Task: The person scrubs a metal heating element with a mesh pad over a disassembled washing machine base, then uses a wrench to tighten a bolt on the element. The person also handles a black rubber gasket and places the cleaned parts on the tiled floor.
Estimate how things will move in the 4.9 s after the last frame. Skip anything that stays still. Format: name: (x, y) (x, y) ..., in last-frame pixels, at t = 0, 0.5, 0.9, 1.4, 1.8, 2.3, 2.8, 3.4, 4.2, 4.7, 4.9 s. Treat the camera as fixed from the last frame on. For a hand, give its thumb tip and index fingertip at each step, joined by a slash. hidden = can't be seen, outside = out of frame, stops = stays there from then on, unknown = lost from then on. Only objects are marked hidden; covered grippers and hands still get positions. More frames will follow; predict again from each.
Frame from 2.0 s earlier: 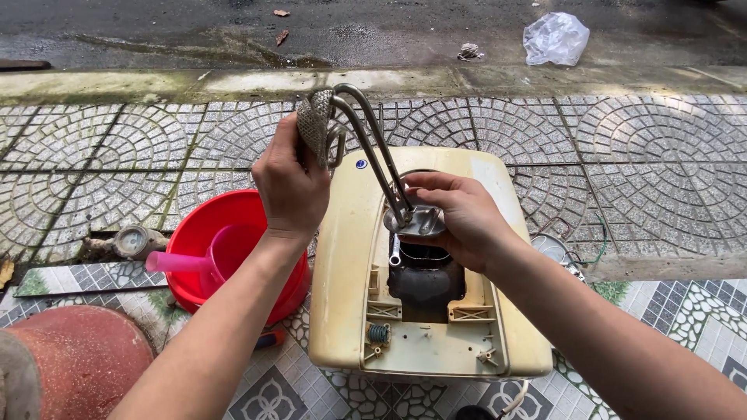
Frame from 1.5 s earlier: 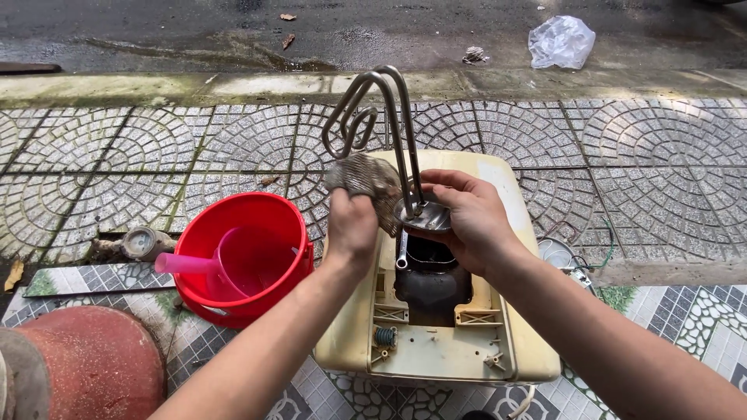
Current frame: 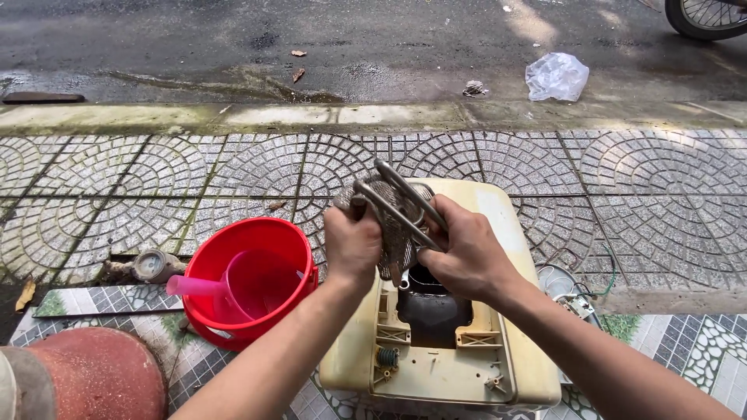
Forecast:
metal heating element: (403, 210) (403, 214) (399, 216) (459, 191) (520, 196) (704, 182) outside (655, 338) (662, 357) stops
mesh scouring pad: (385, 222) (384, 220) (361, 192) (347, 210) (372, 231) (459, 196) (491, 248) (465, 195) (465, 196) (481, 206) (475, 203)
left hand: (381, 205)/(387, 223) (366, 206)/(376, 202) (375, 214)/(382, 204) (336, 208)/(341, 210) (377, 268)/(372, 237) (457, 219)/(442, 204) (531, 321)/(521, 300) (504, 231)/(491, 209) (511, 236)/(497, 217) (514, 241)/(504, 236) (513, 237)/(504, 234)
right hand: (421, 251)/(429, 238) (425, 247)/(425, 233) (424, 248)/(423, 235) (464, 232)/(476, 229) (496, 233)/(506, 232) (624, 185)/(648, 192) (666, 235)/(694, 245) (590, 331)/(609, 342) (536, 321)/(564, 295) (541, 316)/(574, 310) (563, 288)/(574, 302)

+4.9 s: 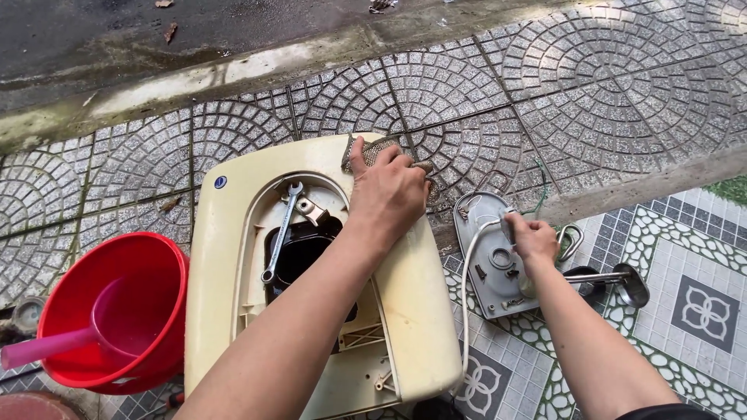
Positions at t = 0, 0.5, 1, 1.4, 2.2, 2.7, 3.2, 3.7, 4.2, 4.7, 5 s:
mesh scouring pad: (376, 153) (383, 157) (380, 155) (381, 155) (386, 205) (310, 251) (309, 254) (301, 268) (378, 201) (421, 216) (446, 225)
wired thermostat block: (510, 225) (573, 198) (549, 208) hidden hidden (517, 256) stops
small dark bolt: (480, 272) (480, 272) (480, 272) (480, 272) (406, 214) hidden hidden hidden (494, 140) (622, 153) (510, 181)
left hand: (425, 183)/(417, 181) (427, 183)/(418, 184) (424, 179)/(415, 182) (422, 178)/(414, 183) (365, 180)/(379, 186) (290, 254)/(300, 254) (295, 257)/(301, 257) (287, 264)/(294, 272) (375, 202)/(387, 199) (497, 210)/(501, 201) (474, 178)/(493, 192)
right hand: (507, 219)/(522, 229) (610, 192)/(561, 192) (576, 194)/(545, 205) (490, 279)/(475, 255) (400, 232)/(416, 199) (289, 269)/(301, 239) (289, 269)/(300, 238) (288, 289)/(290, 241) (475, 154)/(494, 137) (593, 158)/(620, 141) (469, 198)/(507, 159)

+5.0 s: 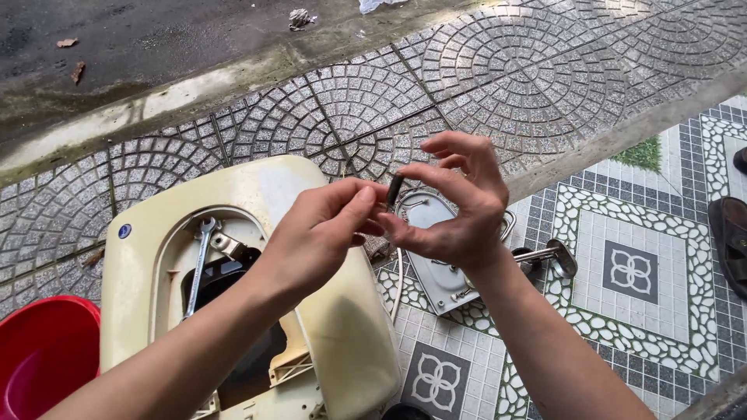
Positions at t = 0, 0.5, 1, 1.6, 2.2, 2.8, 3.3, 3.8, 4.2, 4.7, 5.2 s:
metal heating element: (535, 254) (535, 254) (535, 254) (535, 254) (535, 254) (513, 214) (239, 211) outside outside outside outside
small dark bolt: (393, 191) (57, 266) (139, 284) (133, 299) (127, 293) (126, 285) (93, 276) (85, 295) (76, 314) hidden hidden
left hand: (369, 189)/(396, 199) (67, 273)/(92, 262) (142, 292)/(160, 286) (134, 317)/(139, 309) (132, 306)/(133, 301) (129, 298)/(136, 290) (106, 279)/(134, 270) (90, 296)/(138, 286) (85, 320)/(120, 304) (121, 348)/(124, 335) (130, 417)/(127, 412)
right hand: (372, 209)/(400, 166) (259, 267)/(284, 198) (274, 254)/(268, 231) (243, 278)/(232, 252) (455, 223)/(464, 212) (510, 204)/(512, 225) (320, 245)/(354, 254) outside/(247, 399) outside/(214, 387) (146, 352)/(128, 198) (169, 286)/(141, 223)

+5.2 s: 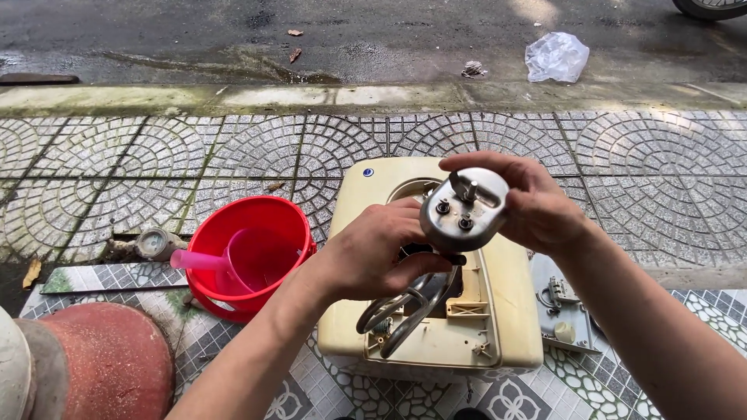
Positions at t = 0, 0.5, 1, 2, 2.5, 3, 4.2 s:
metal heating element: (441, 245) (458, 224) (438, 243) (420, 207) (423, 209) (419, 208) (438, 224)
left hand: (453, 263)/(444, 261) (423, 248)/(413, 244) (422, 227)/(429, 206) (426, 228)/(424, 227) (413, 225)/(420, 212) (420, 240)/(402, 242) (439, 192)/(451, 163)
right hand: (510, 198)/(449, 164) (480, 208)/(473, 196) (452, 244)/(454, 223) (452, 229)/(445, 203) (453, 225)/(447, 200) (449, 225)/(444, 199) (436, 230)/(433, 200)

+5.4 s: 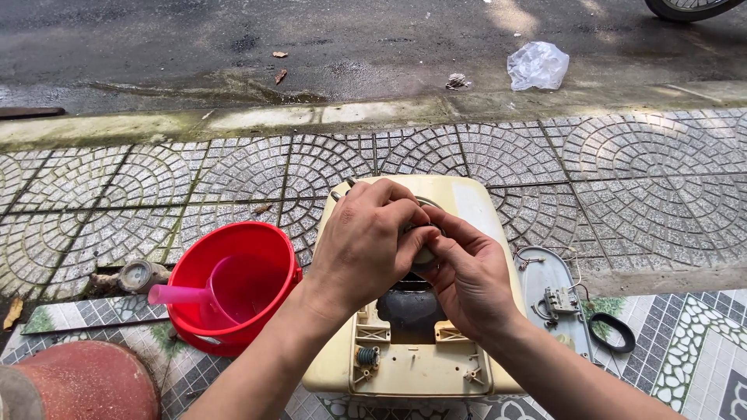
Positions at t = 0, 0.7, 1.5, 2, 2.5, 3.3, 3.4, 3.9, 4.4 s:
metal heating element: (418, 233) (418, 233) (413, 230) (473, 167) (479, 176) (430, 207) (431, 207) (433, 208) (436, 212)
silver combination wrench: hidden hidden (392, 251) (392, 251) (412, 215) (401, 222) (403, 224) (401, 220) (402, 199)
left hand: (425, 230)/(417, 226) (439, 244)/(432, 235) (400, 223)/(405, 211) (353, 206)/(358, 194) (405, 244)/(407, 230) (407, 227)/(394, 229) (408, 229)/(396, 232) (409, 218)/(399, 233) (423, 205)/(408, 217)
right hand: (435, 240)/(422, 209) (441, 234)/(428, 212) (449, 228)/(433, 209) (534, 175)/(539, 143) (521, 191)/(535, 158) (468, 248)/(478, 212) (468, 248)/(479, 214) (465, 244)/(477, 217) (469, 234)/(478, 207)

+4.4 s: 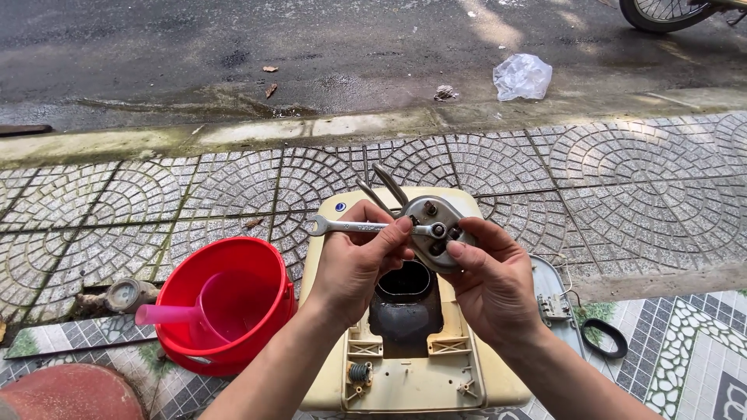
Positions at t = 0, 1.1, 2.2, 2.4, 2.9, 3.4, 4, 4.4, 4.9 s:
silver combination wrench: (377, 228) (383, 244) (391, 235) (385, 228) (380, 248) (384, 248) (365, 237) (374, 259) (380, 252)
left hand: (408, 219)/(395, 230) (393, 241)/(384, 243) (392, 237)/(381, 240) (390, 232)/(383, 233) (402, 247)/(388, 244) (402, 243)/(390, 248) (397, 230)/(383, 232) (409, 252)/(394, 252) (405, 229)/(401, 241)
right hand: (455, 245)/(463, 218) (462, 248)/(467, 227) (465, 245)/(470, 224) (459, 250)/(462, 224) (461, 249)/(466, 216) (463, 245)/(470, 213) (458, 248)/(459, 219) (467, 245)/(472, 212) (467, 234)/(475, 207)

